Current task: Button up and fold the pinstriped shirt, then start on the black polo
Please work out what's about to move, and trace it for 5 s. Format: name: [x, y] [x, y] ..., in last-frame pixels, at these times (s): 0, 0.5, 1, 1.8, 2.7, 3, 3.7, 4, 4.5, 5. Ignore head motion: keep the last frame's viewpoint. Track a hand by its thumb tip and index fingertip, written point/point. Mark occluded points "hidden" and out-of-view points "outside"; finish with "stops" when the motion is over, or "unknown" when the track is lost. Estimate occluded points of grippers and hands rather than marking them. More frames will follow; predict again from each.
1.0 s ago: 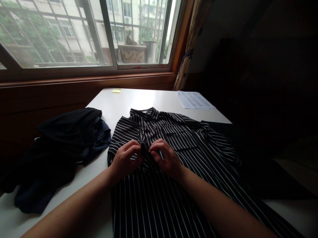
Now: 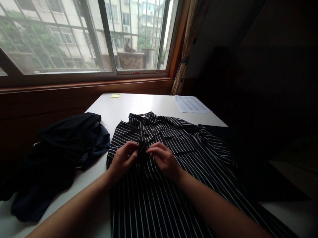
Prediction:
black pinstriped shirt: [164, 182] [166, 183] [171, 184] [161, 185] [161, 179] stops
left hand: [138, 151]/[139, 148] [149, 171]/[157, 161] [149, 179]/[159, 171] [147, 179]/[153, 174] [140, 168]/[144, 160] [139, 161]/[143, 162] [141, 153]/[140, 156] [142, 153]/[141, 155] [142, 153]/[141, 157] [144, 155]/[143, 159]
right hand: [155, 154]/[147, 154] [180, 127]/[177, 125] [217, 142]/[223, 141] [170, 145]/[162, 136] [148, 177]/[148, 167] [149, 173]/[149, 166] [149, 172]/[146, 170] [150, 167]/[151, 170] [150, 169]/[149, 170] [153, 167]/[152, 171]

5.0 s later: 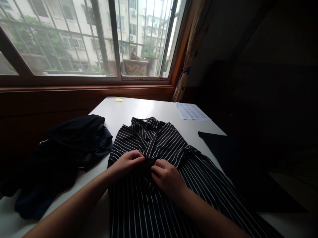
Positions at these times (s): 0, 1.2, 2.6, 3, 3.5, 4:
left hand: [146, 159]/[144, 162] [148, 163]/[147, 166] [148, 164]/[147, 166] [148, 164]/[148, 167] [148, 164]/[148, 166] [149, 164]/[150, 164]
right hand: [153, 171]/[152, 175] [154, 167]/[151, 167] [155, 167]/[150, 166] [154, 167]/[149, 167] [155, 166]/[151, 164] [155, 166]/[152, 165]

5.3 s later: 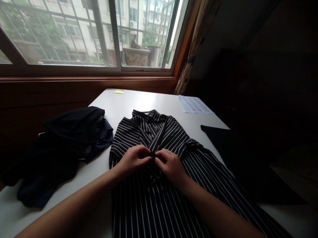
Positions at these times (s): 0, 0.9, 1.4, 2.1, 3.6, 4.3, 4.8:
right hand: [156, 159]/[155, 158] [157, 159]/[156, 160] [157, 161]/[156, 159] [158, 163]/[155, 162] [155, 167]/[153, 159] [152, 170]/[153, 157] [156, 162]/[153, 158]

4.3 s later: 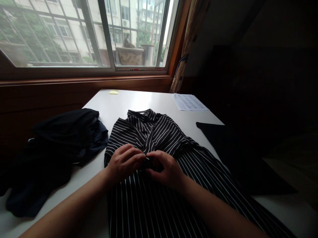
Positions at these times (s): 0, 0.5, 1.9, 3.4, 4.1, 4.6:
black pinstriped shirt: [160, 178] [160, 179] [160, 179] [169, 175] [176, 179] [176, 184]
left hand: [142, 159]/[146, 158] [143, 160]/[148, 158] [142, 157]/[147, 155] [146, 166]/[153, 156] [162, 227]/[167, 206] [117, 198]/[128, 185]
right hand: [147, 170]/[147, 157] [151, 162]/[148, 158] [152, 161]/[150, 158] [209, 112]/[210, 107] [206, 173]/[200, 160] [225, 176]/[215, 164]

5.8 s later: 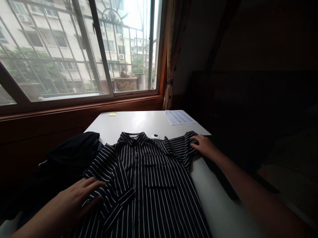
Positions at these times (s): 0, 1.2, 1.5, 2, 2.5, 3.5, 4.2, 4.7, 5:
black pinstriped shirt: [143, 201] [144, 183] [144, 181] stops
left hand: [97, 197]/[103, 185] [143, 144]/[143, 144] [135, 145]/[139, 144] [138, 142]/[139, 140] [147, 130]/[146, 129] [152, 139]/[155, 136] [149, 142]/[153, 140] [170, 147]/[171, 141] [170, 148]/[171, 141]
right hand: [192, 144]/[191, 140] [224, 155]/[223, 149] [163, 147]/[160, 141] [160, 147]/[158, 141] [161, 148]/[156, 143] [167, 139]/[166, 138] [168, 142]/[166, 137] [181, 144]/[187, 144] [193, 143]/[194, 143]

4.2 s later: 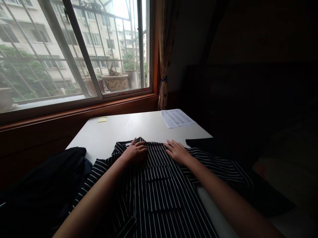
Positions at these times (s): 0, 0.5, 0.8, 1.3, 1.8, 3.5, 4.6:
left hand: [145, 154]/[150, 151] [169, 159]/[170, 149] [169, 159]/[170, 150] [170, 160]/[171, 150] [170, 156]/[167, 147] [167, 158]/[165, 145] [159, 169]/[160, 157]
right hand: [167, 151]/[164, 144] [182, 152]/[187, 152] [196, 153]/[196, 151] [232, 156]/[230, 155] [225, 147]/[223, 143] [212, 154]/[208, 150] [171, 153]/[170, 145]

